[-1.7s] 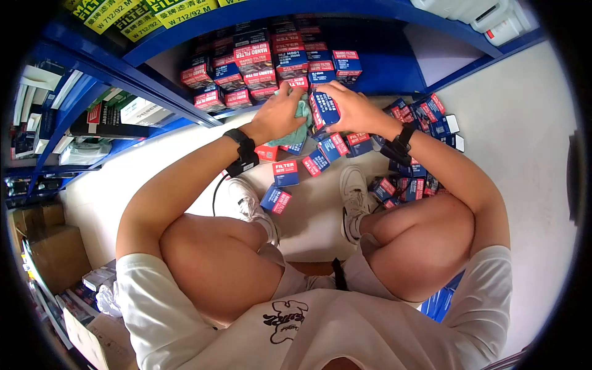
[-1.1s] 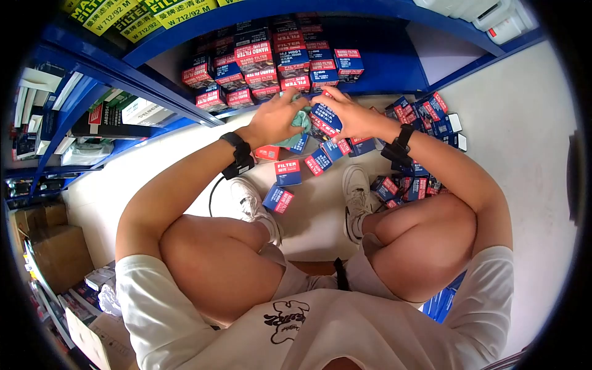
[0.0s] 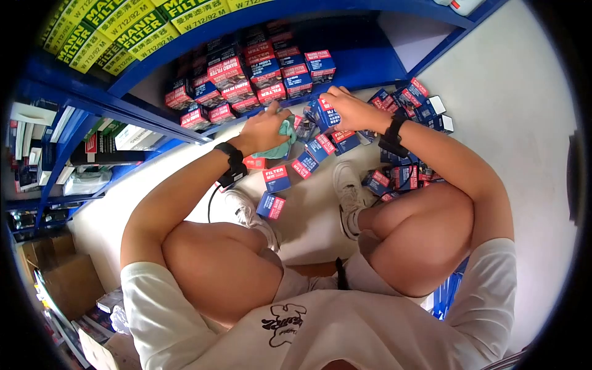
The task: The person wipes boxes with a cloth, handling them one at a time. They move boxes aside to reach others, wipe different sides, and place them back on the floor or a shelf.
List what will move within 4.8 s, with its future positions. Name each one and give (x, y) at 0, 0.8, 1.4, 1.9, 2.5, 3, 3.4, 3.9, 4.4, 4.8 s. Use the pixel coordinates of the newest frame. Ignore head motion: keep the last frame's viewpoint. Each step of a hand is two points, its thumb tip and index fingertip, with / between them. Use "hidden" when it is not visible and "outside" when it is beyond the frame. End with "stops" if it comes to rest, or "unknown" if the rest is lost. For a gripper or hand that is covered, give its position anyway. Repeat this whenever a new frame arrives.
green cloth: (282, 141) (310, 130) (310, 127) (312, 128) (312, 127) (313, 128) (314, 127) (312, 131) (308, 135) (304, 141)
blue and red filter box: (326, 113) (327, 85) (328, 80) (328, 80) (328, 79) (328, 79) (329, 77) (328, 75) stops
left hand: (285, 137)/(288, 112) (317, 128)/(332, 104) (316, 124)/(320, 93) (318, 124)/(321, 93) (317, 124)/(320, 93) (319, 125)/(320, 92) (321, 123)/(321, 91) (318, 127)/(318, 98) (313, 134)/(315, 108) (309, 138)/(314, 112)
right hand: (335, 128)/(320, 96) (334, 97)/(322, 72) (338, 88)/(343, 73) (344, 90)/(349, 77) (338, 88)/(341, 89) (334, 104)/(329, 100) (332, 104)/(327, 97) (329, 103)/(326, 93) (333, 109)/(325, 98) (324, 106)/(322, 91)

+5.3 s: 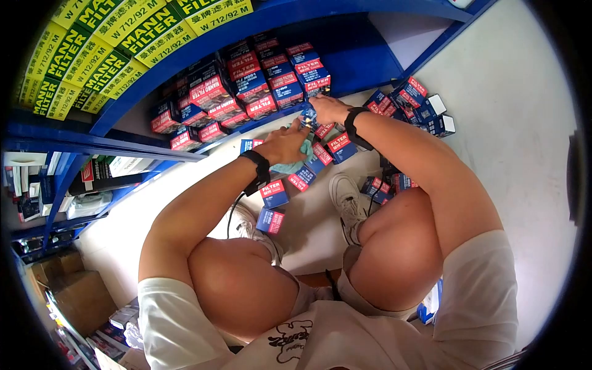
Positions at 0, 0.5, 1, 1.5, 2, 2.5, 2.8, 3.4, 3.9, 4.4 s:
green cloth: (298, 157) (296, 159) (297, 159) (295, 160) (301, 160) (304, 162) (304, 164) (295, 167) (258, 169) (241, 167)
blue and red filter box: hidden hidden hidden hidden hidden (373, 116) (373, 116) (367, 117) (339, 117) (277, 136)
left hand: (303, 155)/(307, 126) (300, 158)/(307, 131) (300, 158)/(308, 129) (299, 159)/(306, 130) (301, 160)/(308, 133) (305, 160)/(313, 131) (306, 163)/(314, 134) (299, 166)/(307, 137) (258, 171)/(260, 141) (242, 163)/(237, 137)
right hand: (311, 117)/(313, 101) (303, 119)/(309, 99) (302, 116)/(307, 92) (315, 106)/(314, 94) (354, 102)/(354, 97) (392, 105)/(394, 100) (390, 115)/(397, 106) (367, 128)/(375, 105) (350, 129)/(341, 102) (294, 137)/(269, 123)

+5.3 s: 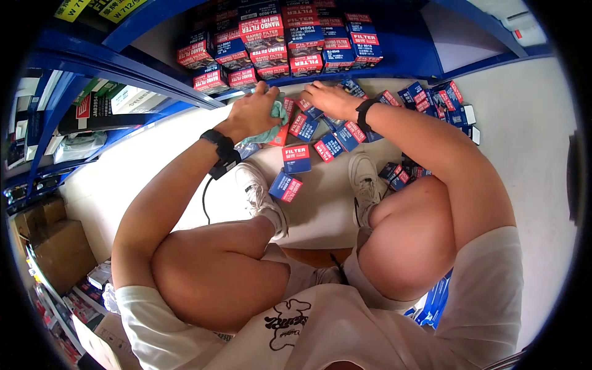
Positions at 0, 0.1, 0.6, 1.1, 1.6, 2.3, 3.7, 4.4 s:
green cloth: (273, 122) (274, 121) (283, 123) (319, 116) (320, 120) (320, 112) (322, 122) (322, 126)
blue and red filter box: hidden hidden hidden hidden hidden (415, 93) (403, 95) (400, 87)
left hand: (275, 118)/(273, 88) (277, 118)/(275, 88) (285, 121)/(288, 90) (320, 115)/(326, 84) (322, 118)/(326, 89) (322, 115)/(326, 86) (321, 123)/(327, 95) (324, 123)/(330, 94)
right hand: (323, 103)/(308, 95) (322, 103)/(309, 95) (344, 100)/(338, 93) (405, 83)/(405, 79) (406, 94)/(407, 91) (398, 96)/(408, 84) (403, 95)/(398, 86) (404, 89)/(395, 84)

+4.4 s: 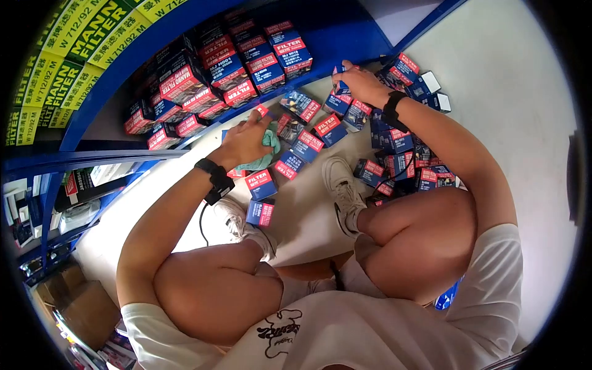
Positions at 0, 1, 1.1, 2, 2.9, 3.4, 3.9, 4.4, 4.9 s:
green cloth: (267, 150) (250, 154) (248, 155) (231, 133) (228, 128) (232, 135) stops
blue and red filter box: (342, 80) (289, 125) (288, 125) (267, 100) (248, 108) (250, 112) (251, 107) (253, 108) (247, 100)
left hand: (268, 147)/(268, 115) (249, 163)/(246, 129) (249, 163)/(245, 128) (226, 146)/(227, 104) (229, 141)/(211, 97) (233, 144)/(217, 99) (235, 141)/(221, 101) (232, 140)/(218, 100) (234, 136)/(221, 96)
right hand: (348, 81)/(337, 79) (297, 122)/(282, 115) (298, 121)/(286, 114) (288, 111)/(262, 84) (254, 129)/(229, 80) (254, 135)/(230, 85) (256, 129)/(231, 83) stops

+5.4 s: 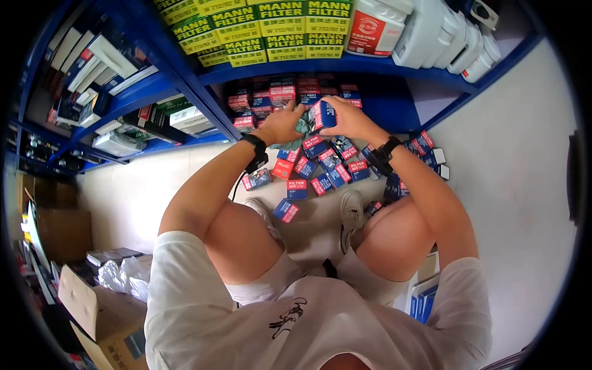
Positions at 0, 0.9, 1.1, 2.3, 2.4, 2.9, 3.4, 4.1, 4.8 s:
green cloth: (300, 129) (313, 133) (317, 129) (318, 124) (316, 124) (319, 123) (308, 121) (317, 125) (303, 121)
blue and red filter box: (323, 116) (331, 116) (333, 114) (331, 116) (331, 114) (333, 118) (337, 110) (333, 120) (332, 114)
left hand: (300, 132)/(303, 104) (310, 138)/(314, 109) (314, 135)/(318, 107) (317, 133)/(321, 103) (315, 131)/(317, 103) (316, 131)/(320, 103) (305, 128)/(307, 100) (315, 132)/(318, 106) (301, 125)/(304, 99)
right hand: (323, 132)/(321, 98) (330, 134)/(324, 100) (335, 133)/(328, 100) (328, 130)/(325, 100) (327, 130)/(323, 98) (329, 136)/(325, 106) (340, 123)/(342, 95) (330, 137)/(325, 105) (337, 126)/(333, 95)

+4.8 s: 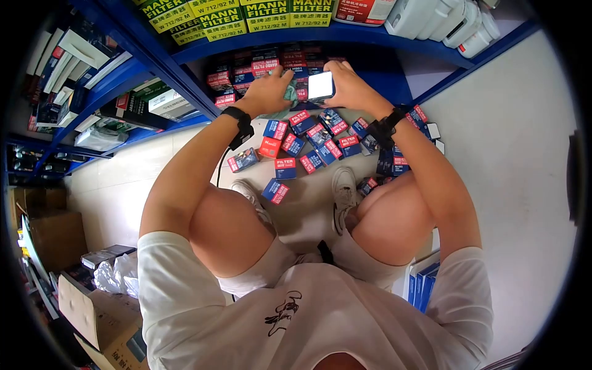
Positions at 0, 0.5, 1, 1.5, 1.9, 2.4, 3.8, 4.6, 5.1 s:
green cloth: (290, 95) (294, 101) (307, 99) (312, 99) (293, 95) (294, 98) (309, 105) (290, 103) (302, 110)
blue and red filter box: (321, 87) (321, 86) (325, 92) (326, 91) (324, 89) (317, 84) (327, 95) (314, 98) (322, 96)
left hand: (287, 100)/(289, 72) (293, 105)/(297, 76) (303, 104)/(309, 75) (306, 107)/(315, 78) (288, 103)/(295, 75) (291, 105)/(297, 74) (301, 112)/(313, 84) (285, 108)/(294, 79) (296, 113)/(309, 88)
right hand: (327, 99)/(321, 67) (333, 101)/(325, 68) (321, 110)/(317, 73) (323, 106)/(320, 72) (330, 102)/(322, 71) (326, 99)/(325, 69) (327, 108)/(325, 79) (319, 112)/(306, 79) (322, 114)/(316, 79)

